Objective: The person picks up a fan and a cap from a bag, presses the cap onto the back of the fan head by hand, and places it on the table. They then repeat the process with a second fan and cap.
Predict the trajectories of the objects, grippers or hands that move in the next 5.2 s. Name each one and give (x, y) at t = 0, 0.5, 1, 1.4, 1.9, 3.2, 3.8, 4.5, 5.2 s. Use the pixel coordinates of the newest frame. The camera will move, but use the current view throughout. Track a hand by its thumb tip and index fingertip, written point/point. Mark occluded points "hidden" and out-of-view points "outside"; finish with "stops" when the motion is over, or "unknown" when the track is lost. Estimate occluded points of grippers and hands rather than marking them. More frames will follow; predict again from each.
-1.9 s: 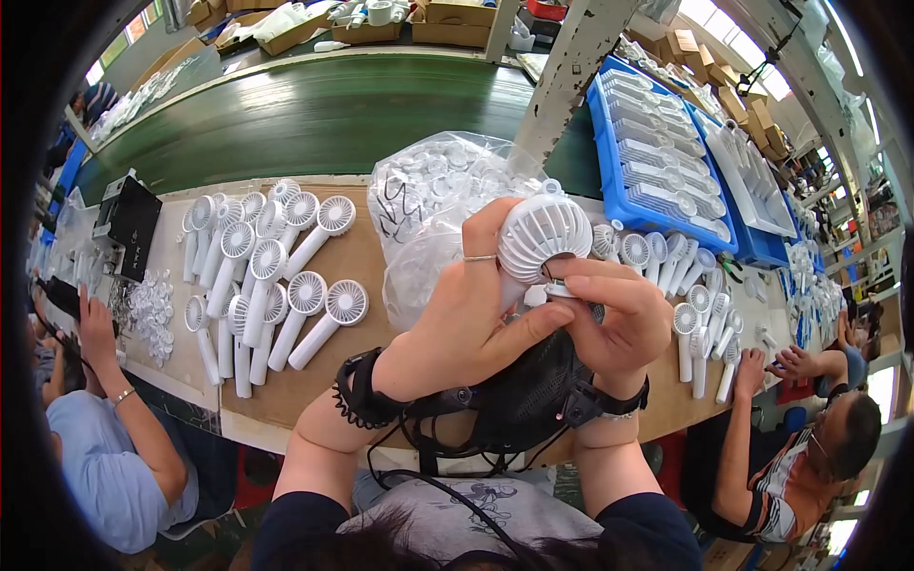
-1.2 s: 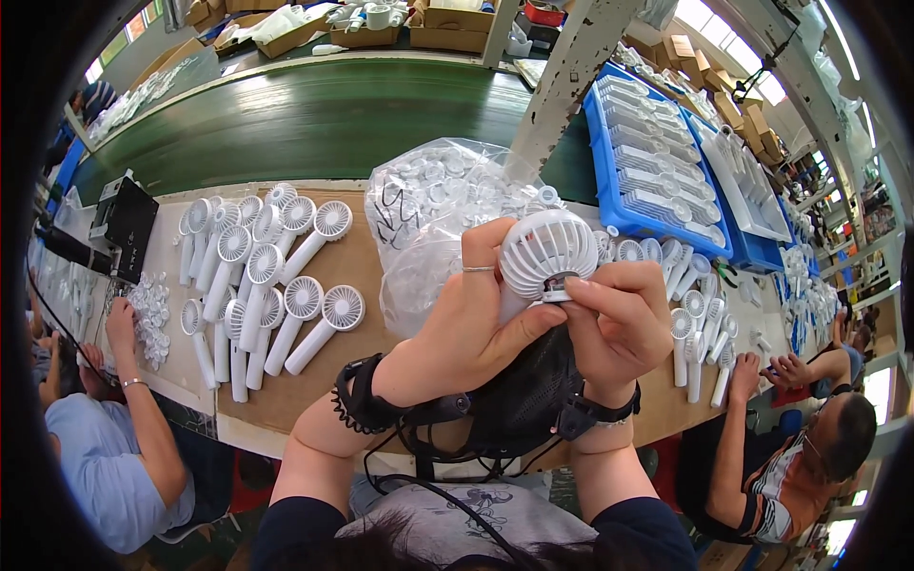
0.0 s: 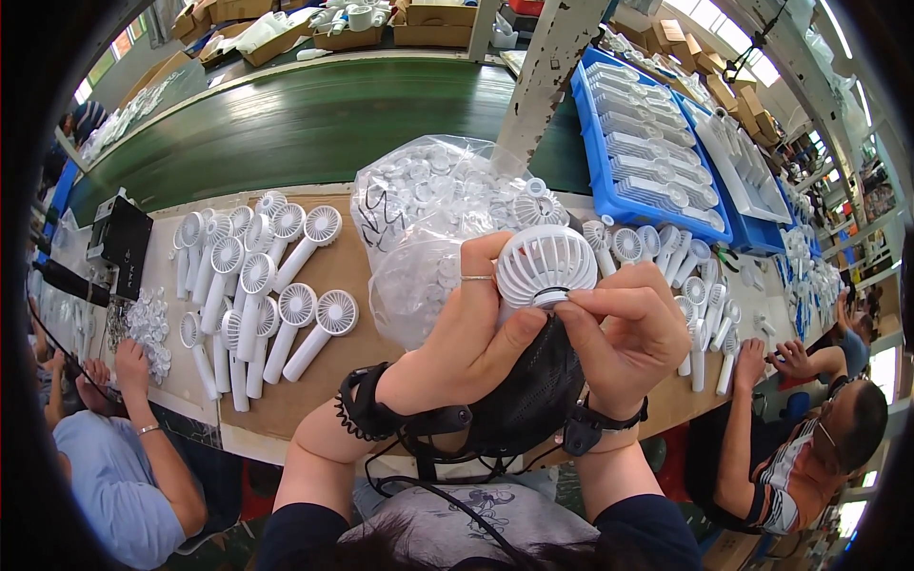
white handheld fan: (544, 270) (548, 271) (546, 272) (545, 272) (543, 273) (524, 247) (527, 256) (525, 239) (555, 242)
left hand: (538, 310)/(522, 248) (542, 307)/(529, 251) (527, 295)/(530, 247) (530, 298)/(529, 247) (533, 302)/(527, 251) (528, 266)/(520, 224) (502, 250)/(522, 219) (509, 260)/(512, 216) (549, 268)/(546, 210)
right hand: (561, 306)/(583, 296) (568, 304)/(586, 293) (566, 303)/(577, 288) (563, 308)/(579, 284) (562, 299)/(572, 246) (547, 265)/(547, 200) (549, 264)/(555, 183) (529, 262)/(542, 188) (566, 263)/(590, 181)

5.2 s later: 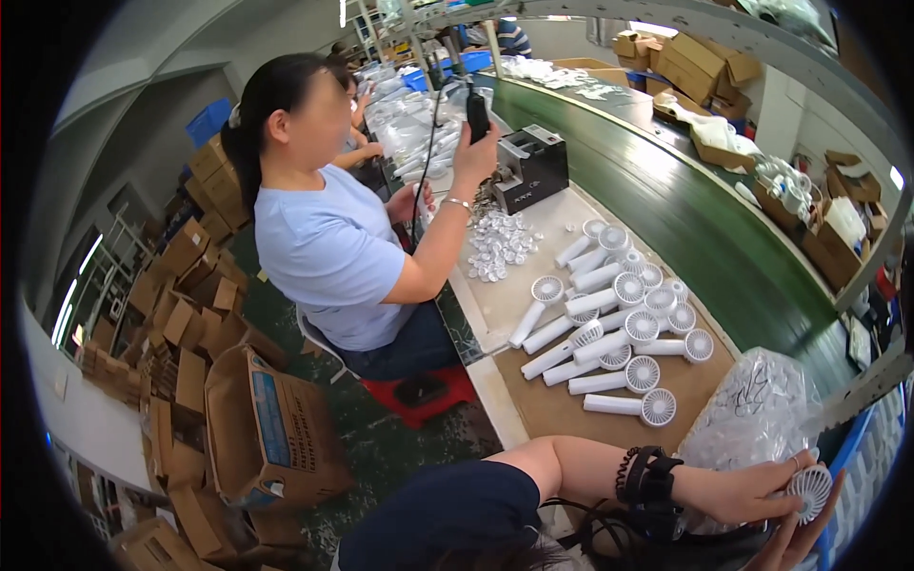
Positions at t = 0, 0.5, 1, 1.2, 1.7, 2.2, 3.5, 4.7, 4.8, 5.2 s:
white handheld fan: (804, 492) (795, 499) (794, 494) (790, 494) (785, 499) (597, 254) hidden (539, 312) stops
left hand: (794, 503)/(814, 471) (784, 511)/(813, 469) (787, 504)/(813, 461) (789, 506)/(811, 474) (781, 524)/(806, 488) (589, 266)/(587, 234) outside outside outside outside
right hand: (799, 507)/(840, 474) (796, 513)/(832, 478) (791, 512)/(828, 473) (797, 520)/(826, 487) (784, 531)/(819, 505) (800, 505)/(842, 471) (775, 500)/(790, 473) (754, 506)/(767, 481) stops

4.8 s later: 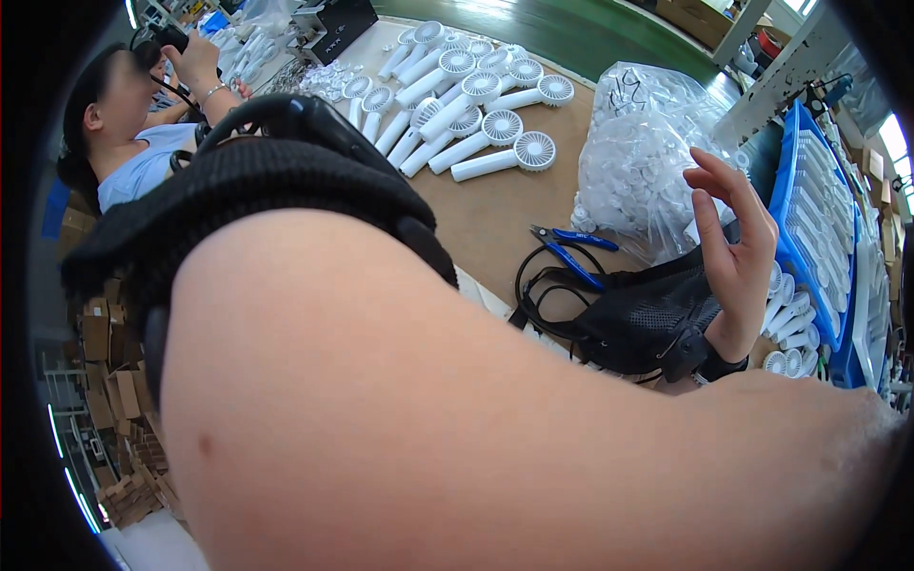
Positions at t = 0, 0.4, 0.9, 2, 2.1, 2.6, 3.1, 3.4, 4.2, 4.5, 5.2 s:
white handheld fan: (708, 216) (708, 216) (708, 216) (708, 216) (708, 216) (708, 216) (715, 188) (725, 180) (692, 100) stops
white handheld fan: hidden hidden (762, 273) (762, 273) (762, 273) (762, 273) (751, 258) (782, 256) (800, 126) (809, 119) (808, 129)
left hand: (680, 447)/(693, 397) (703, 472)/(721, 413) (764, 487)/(779, 429) (322, 477)/(450, 373) (248, 453)/(375, 365) (66, 376)/(121, 279) (713, 216)/(709, 197) (716, 198)/(708, 178) (702, 103)/(713, 115) (695, 97)/(710, 108) (696, 97)/(713, 107)
right hand: (702, 194)/(699, 156) (702, 200)/(698, 160) (698, 197)/(695, 161) (791, 336)/(802, 312) (789, 337)/(798, 313) (769, 309)/(773, 296) (737, 275)/(756, 261) (763, 270)/(779, 261) (767, 172)/(749, 150) (778, 182)/(760, 157) (774, 180)/(761, 156)

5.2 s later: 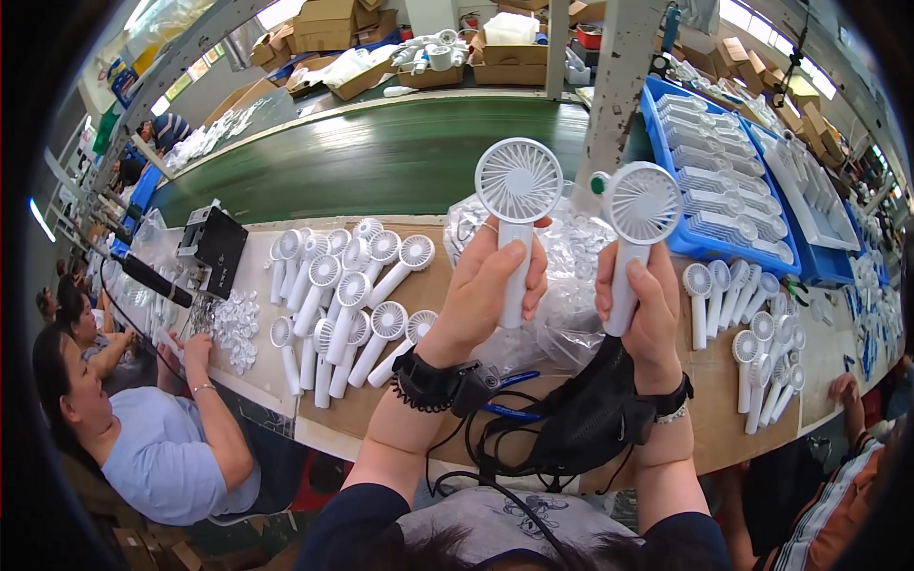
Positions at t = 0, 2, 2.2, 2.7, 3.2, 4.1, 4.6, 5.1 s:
white handheld fan: (517, 217) (511, 219) (506, 217) (488, 208) (489, 210) (504, 216) (510, 218) (511, 218)
left hand: (516, 239)/(542, 223) (508, 235)/(537, 235) (497, 231)/(532, 233) (476, 215)/(516, 218) (480, 214)/(519, 220) (495, 221)/(531, 227) (501, 224)/(536, 231) (502, 224)/(537, 233)
right hand: (636, 258)/(615, 227) (625, 257)/(603, 234) (631, 256)/(608, 233) (647, 241)/(614, 227) stops

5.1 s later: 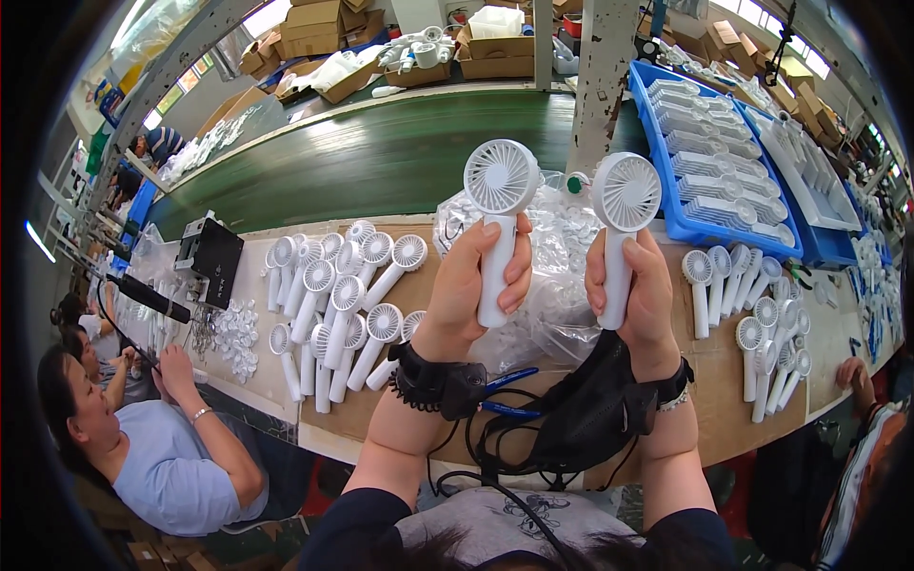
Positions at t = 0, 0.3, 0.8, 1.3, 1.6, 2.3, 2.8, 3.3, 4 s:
white handheld fan: (500, 214) (505, 215) (513, 220) (495, 217) (476, 249) (562, 279) (551, 267) stops
white handheld fan: (621, 227) (619, 227) (610, 227) (612, 211) (572, 230) (541, 227) stops
left hand: (490, 221)/(528, 228) (498, 223)/(537, 223) (510, 236)/(543, 229) (482, 217)/(526, 231) (425, 213)/(520, 246) (559, 274)/(576, 249) (566, 294)/(560, 238) (572, 303)/(551, 234) (573, 303)/(553, 231)
right hand: (633, 235)/(600, 218) (630, 238)/(597, 221) (622, 246)/(589, 223) (607, 239)/(601, 207) (589, 256)/(587, 211) (597, 297)/(605, 268) (599, 299)/(616, 267) (597, 313)/(616, 300) (587, 328)/(596, 323)

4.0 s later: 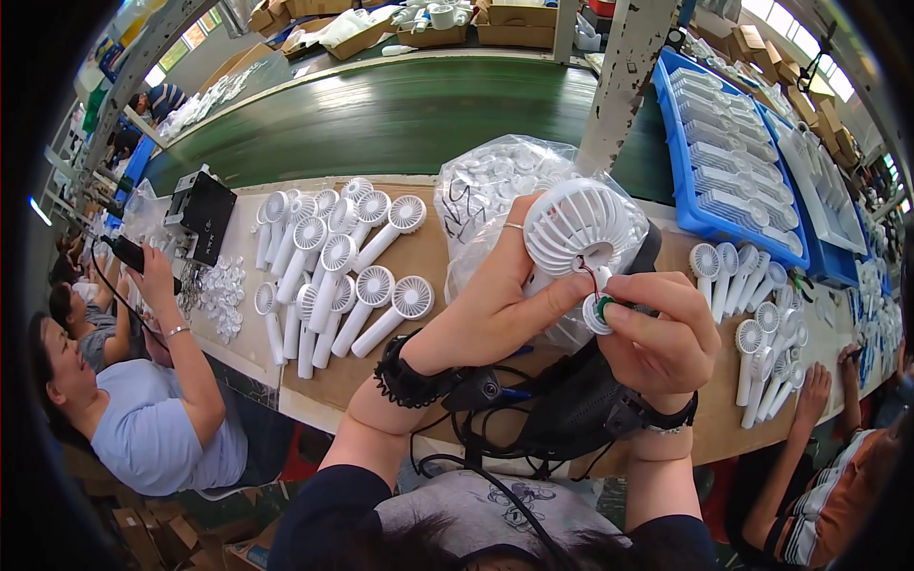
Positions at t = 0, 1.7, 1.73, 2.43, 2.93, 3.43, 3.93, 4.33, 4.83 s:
white handheld fan: (570, 243) (585, 262) (586, 262) (587, 261) (592, 229) (601, 233) (585, 236) (584, 242) (583, 245)
left hand: (587, 283)/(570, 202) (598, 299)/(599, 213) (597, 298)/(600, 211) (598, 306)/(594, 218) (574, 284)/(565, 176) (572, 276)/(562, 192) (589, 280)/(591, 221) (600, 288)/(591, 221) (596, 290)/(590, 218)
right hand: (599, 312)/(614, 309) (589, 338)/(615, 337) (589, 337)/(616, 337) (613, 313)/(641, 317) (638, 260)/(671, 233) (625, 264)/(663, 187) (630, 268)/(644, 248) (606, 302)/(630, 300) (592, 316)/(607, 320)

